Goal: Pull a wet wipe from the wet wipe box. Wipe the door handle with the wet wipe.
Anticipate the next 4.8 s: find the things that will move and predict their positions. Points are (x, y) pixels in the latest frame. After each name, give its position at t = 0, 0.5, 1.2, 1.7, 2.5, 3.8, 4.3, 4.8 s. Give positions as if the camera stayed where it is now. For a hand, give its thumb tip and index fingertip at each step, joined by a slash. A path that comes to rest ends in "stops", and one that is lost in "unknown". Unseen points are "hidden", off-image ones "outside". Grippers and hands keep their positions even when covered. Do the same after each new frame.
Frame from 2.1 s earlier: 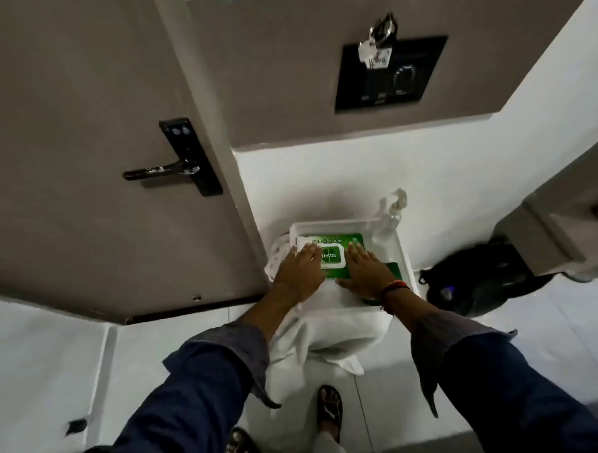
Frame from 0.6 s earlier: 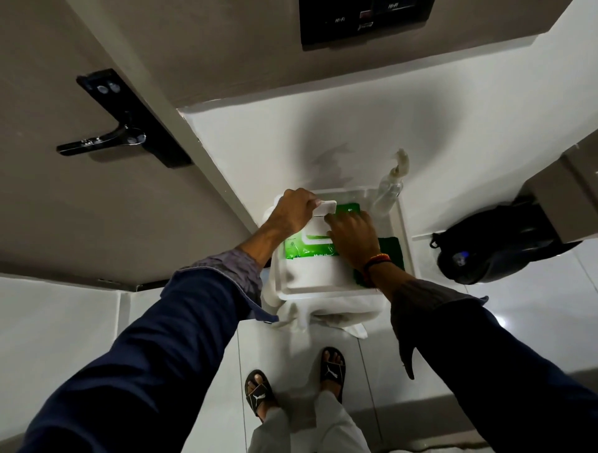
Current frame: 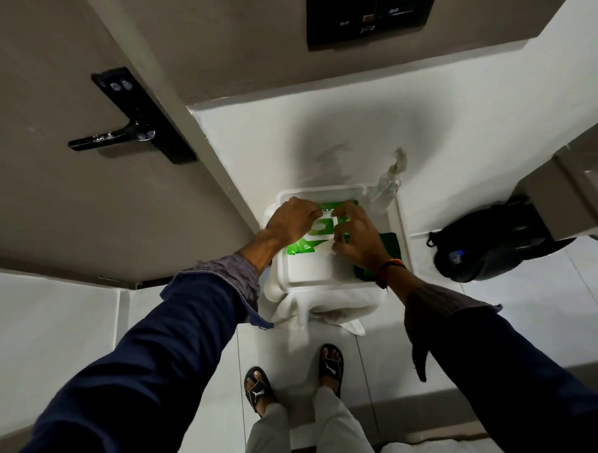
white wet wipe: (326, 247) (326, 256) (297, 219) (196, 188) (147, 189) (144, 152) (132, 151) (107, 117)
green Dettol wet wipe pack: (322, 228) (322, 228) (300, 233) stops
left hand: (316, 212)/(315, 226) (308, 234)/(311, 227) (286, 218)/(290, 216) (174, 188)/(184, 191) (114, 178)/(108, 171) (126, 152)/(141, 153) (68, 143)/(87, 155) (42, 95)/(49, 91)
right hand: (339, 249)/(341, 247) (340, 253)/(337, 246) (310, 227)/(312, 225) (208, 182)/(216, 178) (159, 179)/(159, 183) (160, 147)/(159, 148) (180, 131)/(175, 133) (146, 91)/(157, 97)

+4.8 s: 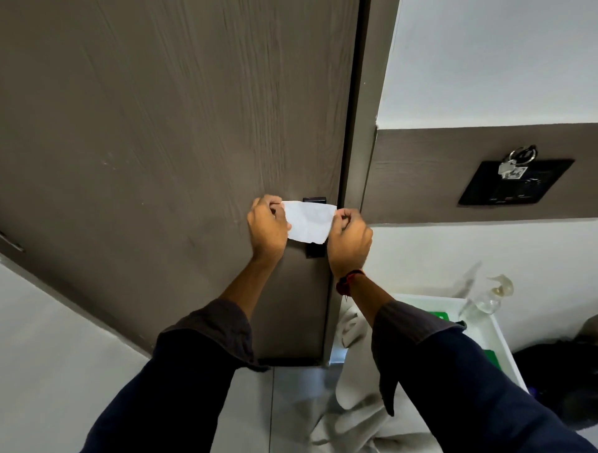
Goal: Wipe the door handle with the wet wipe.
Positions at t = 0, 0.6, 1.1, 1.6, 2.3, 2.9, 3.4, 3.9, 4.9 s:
white wet wipe: (308, 221) (309, 209) (312, 211) (311, 212) (308, 204) (292, 237) (293, 232) (268, 232) (303, 223)
left hand: (276, 203)/(278, 201) (331, 242)/(320, 210) (334, 239)/(320, 210) (334, 232)/(320, 209) (329, 229)/(317, 205) (321, 257)/(299, 235) (324, 238)/(294, 234) (296, 228)/(269, 227) (301, 251)/(313, 232)
right hand: (344, 211)/(342, 214) (349, 209)/(347, 197) (364, 193)/(379, 157) (364, 192)/(379, 158) (363, 192)/(378, 159) (363, 190)/(378, 159) (368, 191)/(377, 160) stops

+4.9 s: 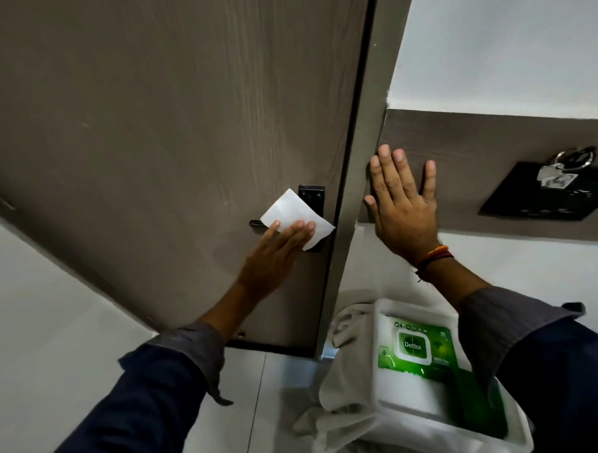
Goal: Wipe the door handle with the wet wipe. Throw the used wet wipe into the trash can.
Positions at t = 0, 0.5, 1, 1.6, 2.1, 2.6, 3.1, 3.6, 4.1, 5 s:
white wet wipe: (296, 219) (305, 219) (296, 218) (298, 221) (303, 222) (291, 223) (287, 226) (348, 312) (445, 365) (413, 393)
left hand: (291, 249)/(306, 229) (292, 248)/(310, 230) (281, 244)/(299, 226) (320, 252)/(304, 221) (339, 257)/(312, 225) (315, 254)/(300, 224) (286, 258)/(296, 231) (338, 296)/(324, 278) (437, 366)/(434, 340) (403, 371)/(396, 369)
right hand: (371, 191)/(383, 157) (374, 193)/(385, 159) (373, 193)/(385, 158) (374, 194)/(386, 159) (376, 192)/(387, 159) (373, 195)/(385, 160) (311, 233)/(312, 240) (374, 305)/(384, 311) (471, 353)/(458, 348) (424, 382)/(432, 381)

